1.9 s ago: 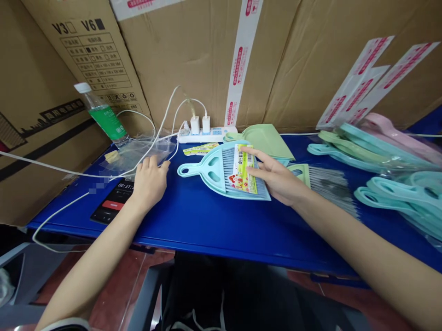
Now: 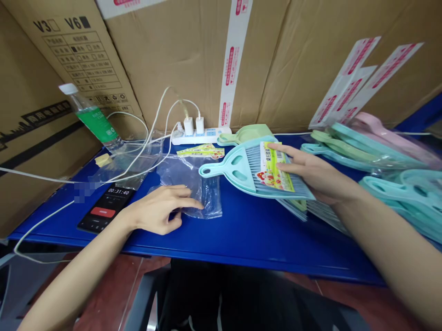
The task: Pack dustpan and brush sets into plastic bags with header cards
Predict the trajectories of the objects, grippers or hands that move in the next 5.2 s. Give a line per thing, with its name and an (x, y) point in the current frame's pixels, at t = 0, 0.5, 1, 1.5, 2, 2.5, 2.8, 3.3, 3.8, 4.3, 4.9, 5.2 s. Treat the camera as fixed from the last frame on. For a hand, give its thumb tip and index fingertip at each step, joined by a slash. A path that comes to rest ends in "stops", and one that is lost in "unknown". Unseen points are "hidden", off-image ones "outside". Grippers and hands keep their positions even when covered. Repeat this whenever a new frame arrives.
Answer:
light blue dustpan and brush set with yellow header card: (257, 169) (252, 177) (255, 182) (245, 185) (236, 186) (232, 187) (231, 187) (226, 191) (218, 192) (209, 191) stops
clear plastic bag: (189, 187) (179, 190) (179, 190) (180, 187) (182, 187) (191, 190) (196, 190) (198, 190) (200, 193) (207, 194) stops
left hand: (178, 212)/(200, 213) (192, 196)/(191, 189) (184, 196)/(184, 197) (187, 185)/(184, 192) (191, 186)/(188, 195) (170, 175)/(171, 173) (167, 180)/(176, 181) (177, 181)/(181, 182) (166, 183)/(171, 181) (158, 178)/(164, 177) (167, 176)/(171, 175) (164, 177)/(168, 177)
right hand: (265, 164)/(256, 142) (262, 171)/(254, 152) (267, 174)/(256, 154) (255, 178)/(246, 157) (247, 182)/(241, 158) (243, 182)/(239, 159) (242, 181)/(238, 159) (240, 184)/(233, 161) (241, 185)/(233, 167) (238, 191)/(226, 173) (236, 191)/(224, 177) (237, 190)/(225, 173)

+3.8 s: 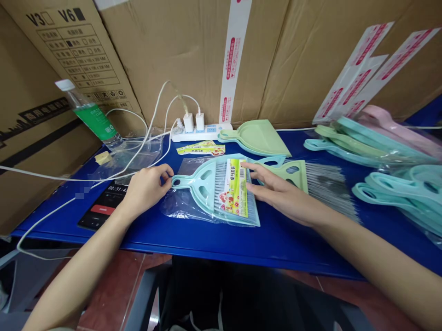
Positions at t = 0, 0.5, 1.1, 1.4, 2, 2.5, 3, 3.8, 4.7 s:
light blue dustpan and brush set with yellow header card: (218, 189) (209, 188) (211, 189) (211, 188) (201, 188) (203, 189) (202, 190) (201, 199) (198, 200)
clear plastic bag: (200, 190) (206, 191) (209, 192) (210, 192) (209, 193) (211, 195) (210, 196) (209, 214) (203, 217)
left hand: (166, 180)/(171, 179) (157, 176)/(163, 175) (167, 174)/(170, 173) (163, 174)/(167, 174) (160, 169)/(163, 171) (172, 177)/(177, 174) (172, 177)/(177, 172) (176, 177)/(182, 175) (183, 178)/(186, 167)
right hand: (241, 183)/(234, 164) (239, 189)/(227, 171) (237, 189)/(225, 175) (238, 188)/(226, 170) (238, 189)/(230, 172) (240, 193)/(228, 176) (243, 195)/(228, 190) (246, 183)/(235, 177) (235, 220)/(220, 192)

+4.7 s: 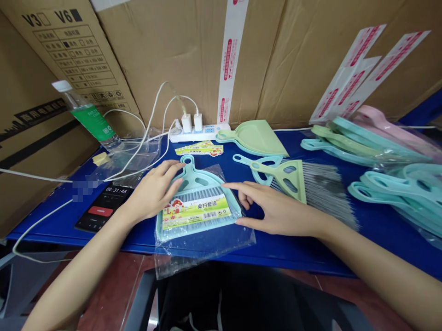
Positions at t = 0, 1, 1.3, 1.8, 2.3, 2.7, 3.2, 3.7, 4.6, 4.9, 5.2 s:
light blue dustpan and brush set with yellow header card: (196, 200) (199, 196) (199, 195) (209, 183) (211, 183) (212, 184) (220, 183) stops
clear plastic bag: (202, 217) (204, 214) (205, 213) (212, 197) (212, 197) (214, 199) (222, 197) stops
left hand: (181, 179)/(185, 167) (193, 228)/(202, 198) (185, 229)/(206, 215) (193, 209)/(198, 206) (191, 207)/(187, 216) (193, 207)/(190, 215) (196, 206)/(193, 214) (194, 207)/(195, 214) (189, 210)/(193, 217) (188, 209)/(193, 217) (179, 207)/(194, 215)
right hand: (234, 220)/(219, 192) (238, 216)/(250, 215) (241, 215)/(252, 217) (244, 207)/(251, 210) (238, 195)/(237, 190) (244, 193)/(238, 185) (254, 191)/(247, 186) (246, 201)/(246, 204) (248, 200)/(248, 205) (248, 200)/(246, 196) (249, 203)/(254, 205)

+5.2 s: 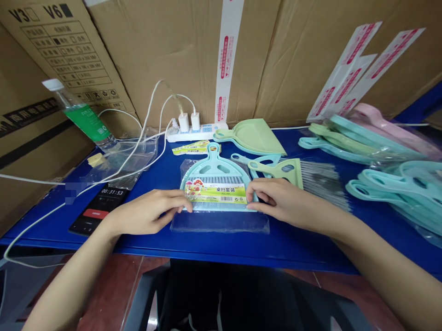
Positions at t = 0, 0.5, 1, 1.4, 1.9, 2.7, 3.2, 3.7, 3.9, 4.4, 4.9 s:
clear plastic bag: (220, 197) (221, 198) (217, 188) (217, 187) (217, 193) stops
left hand: (176, 209)/(192, 216) (189, 219)/(188, 222) (186, 198)/(183, 207) (194, 199)/(183, 206) (193, 205)/(182, 212) (191, 203)/(188, 204) (186, 201)/(190, 199) (190, 203)/(208, 202) stops
right hand: (247, 203)/(252, 206) (246, 204)/(254, 208) (243, 215)/(254, 209) (245, 201)/(259, 210) (245, 205)/(273, 209) (244, 197)/(221, 205) (227, 198)/(221, 205) stops

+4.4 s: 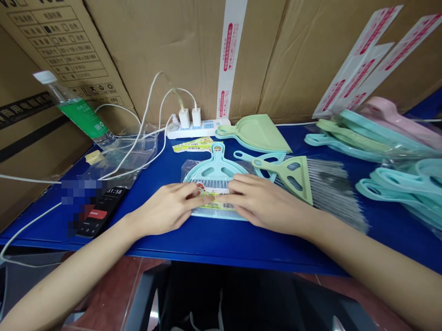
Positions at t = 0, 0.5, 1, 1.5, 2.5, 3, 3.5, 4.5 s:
left hand: (189, 203)/(212, 201) (189, 202)/(210, 200) (187, 202)/(207, 201) (186, 202)/(205, 202) (184, 201)/(202, 202) (184, 201)/(202, 201) (181, 196)/(199, 198) (181, 197)/(196, 200)

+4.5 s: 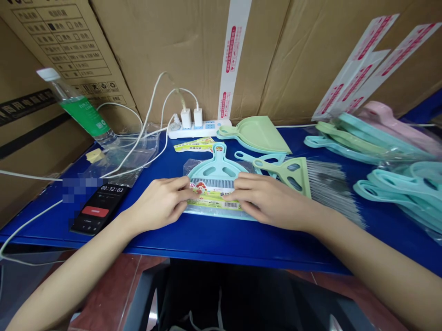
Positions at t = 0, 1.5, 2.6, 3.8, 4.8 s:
right hand: (235, 197)/(226, 205) (237, 196)/(229, 206) (240, 196)/(234, 209) (237, 196)/(230, 206) (237, 197)/(231, 207)

